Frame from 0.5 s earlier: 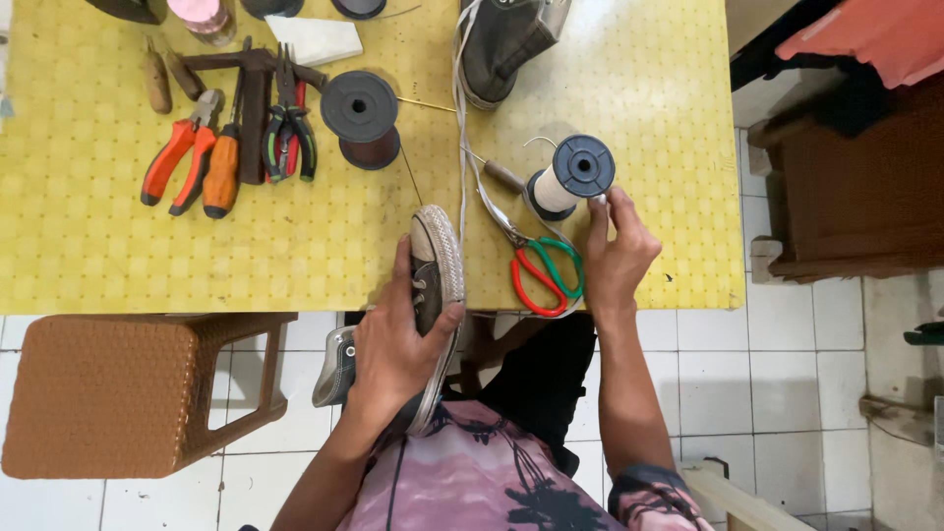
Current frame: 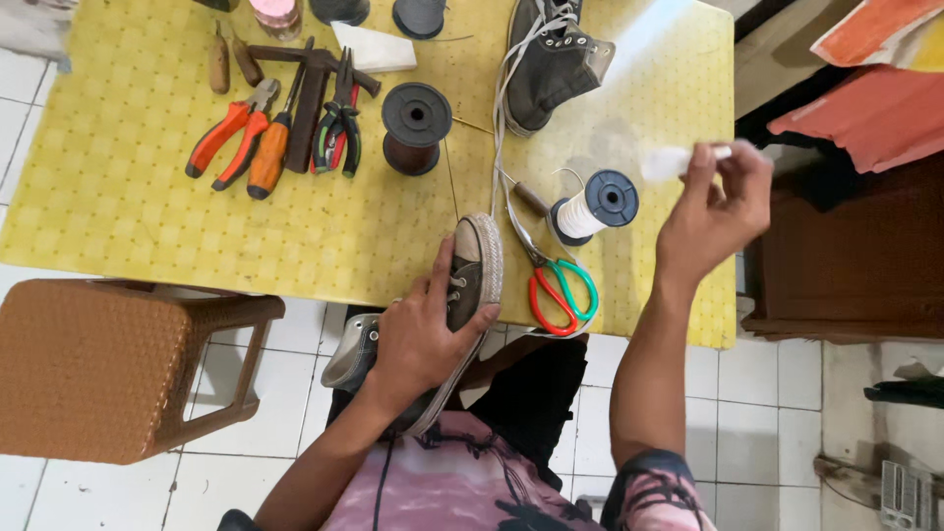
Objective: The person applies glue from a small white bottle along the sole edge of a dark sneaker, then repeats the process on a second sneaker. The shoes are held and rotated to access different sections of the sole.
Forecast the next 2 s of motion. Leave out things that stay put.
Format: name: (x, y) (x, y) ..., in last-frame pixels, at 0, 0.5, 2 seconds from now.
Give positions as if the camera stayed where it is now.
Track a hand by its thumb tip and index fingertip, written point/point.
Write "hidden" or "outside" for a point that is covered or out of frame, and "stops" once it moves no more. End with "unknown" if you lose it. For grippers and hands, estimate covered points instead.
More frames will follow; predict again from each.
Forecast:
dark high-top sneaker with white toe cap: (440, 327) (442, 318) (610, 313)
small white glue bottle: (681, 159) (460, 73) (466, 75)
dark high-top sneaker with loose white laces: (549, 62) (549, 62) (572, 48)
left hand: (502, 318)/(450, 241) (503, 309)/(454, 236) (580, 97)/(564, 31)
right hand: (707, 151)/(718, 155) (454, 55)/(472, 60) (628, 353)/(575, 340)

